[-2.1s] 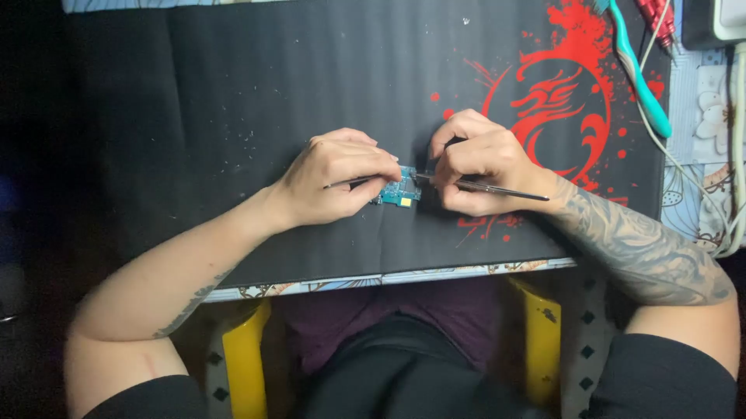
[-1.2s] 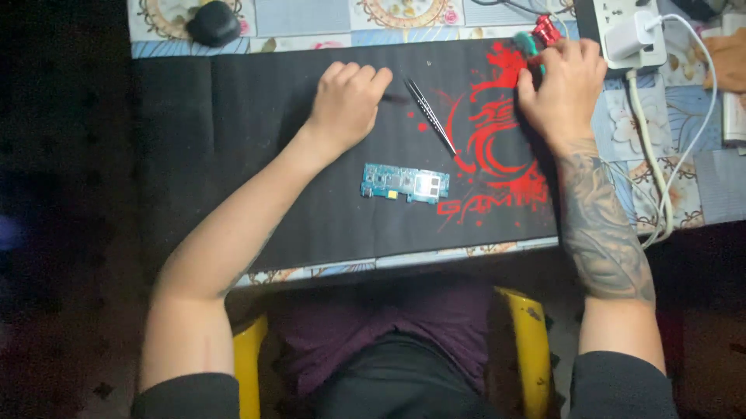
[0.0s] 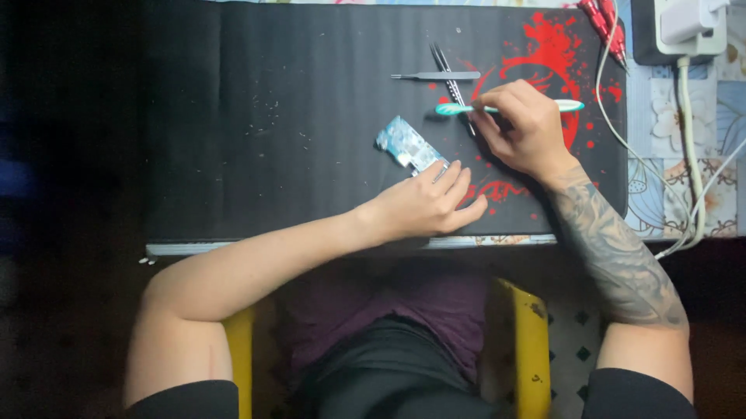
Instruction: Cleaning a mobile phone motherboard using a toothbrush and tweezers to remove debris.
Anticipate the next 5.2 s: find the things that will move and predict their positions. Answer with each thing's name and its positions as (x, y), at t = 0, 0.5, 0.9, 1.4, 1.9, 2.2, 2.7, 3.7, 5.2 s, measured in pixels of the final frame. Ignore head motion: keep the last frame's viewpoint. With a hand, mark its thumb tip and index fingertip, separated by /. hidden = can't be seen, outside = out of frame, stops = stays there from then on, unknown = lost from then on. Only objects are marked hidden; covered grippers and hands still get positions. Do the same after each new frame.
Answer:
blue phone motherboard: (414, 150) (398, 166) (393, 168) (392, 170) (396, 173) (382, 187) (381, 192) (397, 174) (398, 189)
teal and white toothbrush: (508, 108) (491, 133) (498, 95) (490, 104) (515, 97) (445, 126) (440, 122) (477, 94) (472, 123)
shiny metal tweezers: (452, 86) (452, 86) (451, 74) (458, 71) stops
left hand: (470, 207)/(484, 196) (401, 210)/(397, 181) (384, 201)/(389, 190) (382, 202)/(376, 197) (379, 204)/(372, 202) (379, 196)/(376, 180) (379, 197)/(370, 187) (380, 194)/(373, 186) (394, 194)/(400, 175)
right hand: (476, 110)/(476, 106) (448, 139)/(467, 146) (457, 105)/(477, 117) (444, 119)/(475, 128) (465, 109)/(490, 120) (395, 142)/(422, 152) (388, 146)/(415, 145) (441, 107)/(458, 115) (451, 129)/(474, 136)

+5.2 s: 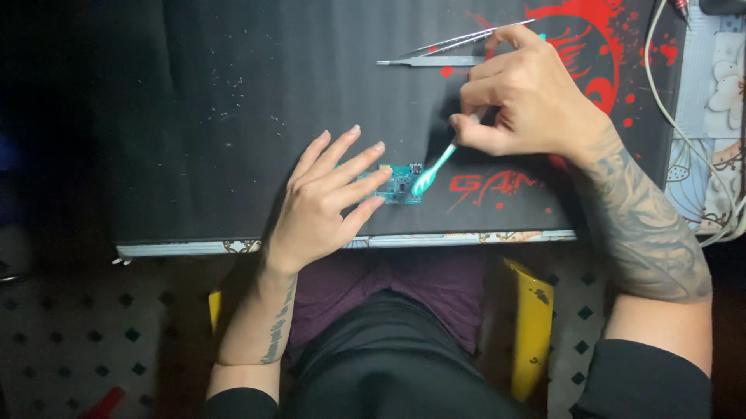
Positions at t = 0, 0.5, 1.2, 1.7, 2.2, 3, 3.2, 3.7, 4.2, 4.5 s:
blue phone motherboard: (388, 184) (390, 185) (376, 163) (386, 178) (384, 173) (390, 185) stops
teal and white toothbrush: (478, 115) (455, 119) (456, 82) (459, 106) (458, 93) (435, 127) (458, 94) (436, 112) (455, 115) (450, 107)
left hand: (382, 196)/(388, 174) (381, 191)/(394, 182) (378, 190)/(382, 163) (359, 182)/(393, 174) (365, 181)/(379, 162) (366, 188)/(386, 172) (363, 193)/(387, 172) (367, 192)/(384, 177) stops
right hand: (452, 115)/(482, 123) (431, 110)/(467, 107) (440, 71)/(470, 72) (443, 88)/(474, 95) (441, 82)/(462, 84) (399, 127)/(433, 130) (429, 97)/(452, 96) (407, 112)/(427, 114) (437, 107)/(463, 107) (433, 93)/(460, 98)

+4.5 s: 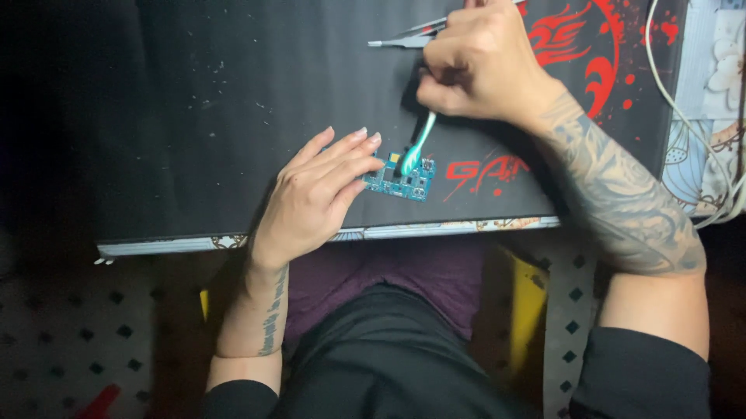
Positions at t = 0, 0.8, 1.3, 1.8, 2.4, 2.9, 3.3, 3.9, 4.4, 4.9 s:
teal and white toothbrush: (446, 88) (446, 79) (432, 85) (418, 95) (439, 66) (420, 106) (425, 94) (433, 85) (424, 102) (403, 101)
left hand: (362, 178)/(378, 167) (357, 176)/(348, 147) (341, 166)/(348, 144) (338, 168)/(346, 143) (340, 169)/(347, 144) (339, 168)/(347, 145) (341, 171)/(349, 146) (350, 173)/(335, 156) (366, 196)/(344, 156) (372, 189)/(347, 154)
right hand: (429, 74)/(457, 79) (425, 67)/(457, 71) (410, 76)/(438, 82) (378, 95)/(414, 100) (403, 63)/(434, 66) (378, 102)/(421, 108) (393, 86)/(426, 90) (399, 79)/(424, 81) (389, 102)/(408, 103) (364, 84)/(399, 98)

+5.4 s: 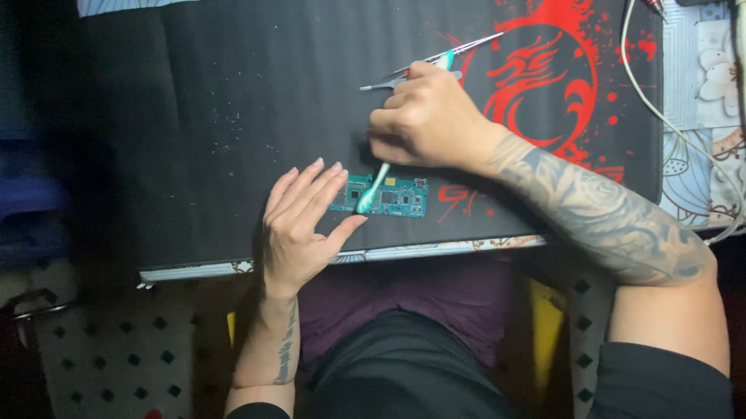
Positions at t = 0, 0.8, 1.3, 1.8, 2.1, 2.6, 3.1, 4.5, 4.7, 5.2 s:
blue phone motherboard: (378, 196) (398, 188) (334, 55) (352, 89) stops
teal and white toothbrush: (404, 133) (466, 83) (448, 65) (452, 35) (450, 80) (464, 31) (444, 109) (434, 104) (430, 79) (430, 115)
left hand: (363, 211)/(345, 177) (387, 210)/(386, 196) (342, 56)/(333, 35) (347, 72)/(359, 52) (347, 72)/(356, 50) (350, 76)/(362, 45) (337, 65)/(360, 62) (336, 62)/(338, 85) (337, 60)/(337, 87) (327, 59)/(354, 76)
right hand: (372, 129)/(403, 131) (436, 53)/(475, 78) (407, 91)/(445, 71) (426, 32)/(449, 30) (414, 94)/(438, 76) (430, 41)/(461, 30) (417, 125)/(430, 116) (402, 121)/(441, 107) (404, 96)/(417, 97) (406, 121)/(426, 121)

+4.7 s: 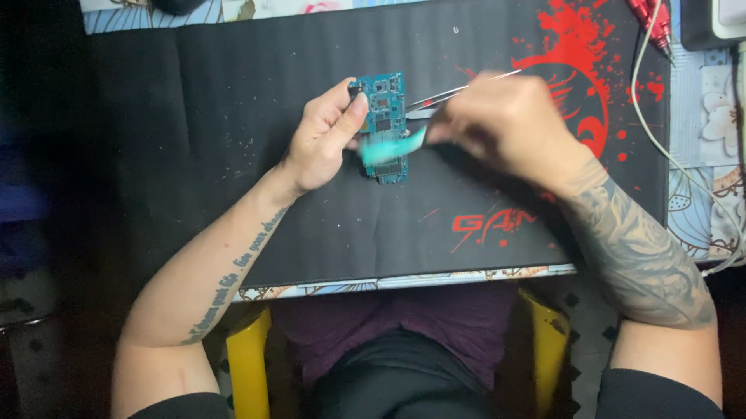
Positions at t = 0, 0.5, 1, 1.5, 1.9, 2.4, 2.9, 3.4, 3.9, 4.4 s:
blue phone motherboard: (384, 127) (382, 125) (393, 137) (391, 136) (391, 136) (391, 156) (388, 146) stops
teal and white toothbrush: (455, 119) (452, 151) (461, 87) (452, 158) (472, 85) (468, 108) (459, 112) (465, 157) (469, 155) (474, 159)
left hand: (364, 99)/(361, 123) (353, 95)/(378, 111) (393, 139)/(401, 107) (385, 127)/(402, 111) (375, 135)/(399, 102) (390, 141)/(391, 106) (355, 96)/(394, 94) (377, 116)/(392, 96) stops
right hand: (428, 134)/(440, 135) (428, 157)/(447, 157) (438, 88)/(451, 86) (423, 170)/(454, 160) (453, 83)/(464, 79) (444, 108)/(460, 101) (431, 111)/(441, 103) (433, 175)/(467, 164) (441, 167)/(469, 160) (449, 177)/(467, 167)

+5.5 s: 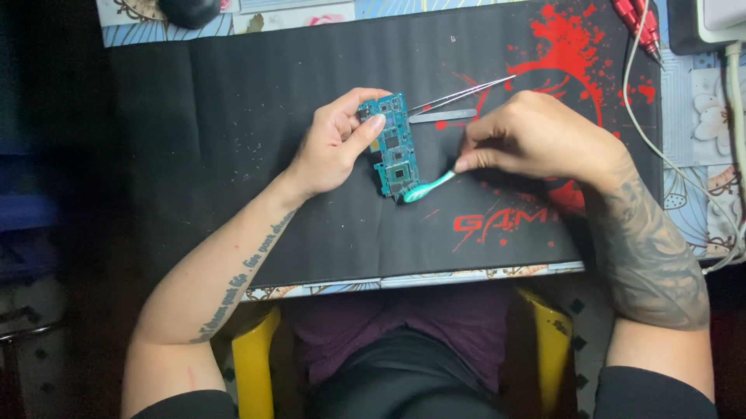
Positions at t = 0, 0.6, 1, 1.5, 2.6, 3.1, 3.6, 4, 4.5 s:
blue phone motherboard: (393, 147) (395, 150) (393, 156) (392, 152) (392, 150) (396, 160) stops
teal and white toothbrush: (481, 155) (481, 111) (483, 160) (473, 115) (469, 160) (459, 129) (466, 127) (470, 148) (478, 107)
left hand: (381, 120)/(395, 102) (382, 126)/(396, 104) (383, 123)/(398, 108) (373, 113)/(394, 106) (360, 102)/(398, 107) (356, 105)/(405, 106) (372, 111)/(402, 113) (378, 115)/(400, 113) (379, 114)/(402, 117)
right hand: (458, 170)/(470, 165) (459, 122)/(473, 112) (462, 177)/(469, 170) (446, 127)/(467, 120) (445, 175)/(461, 168) (429, 141)/(442, 136) (435, 141)/(452, 132) (441, 162)/(462, 155) (453, 112)/(473, 108)

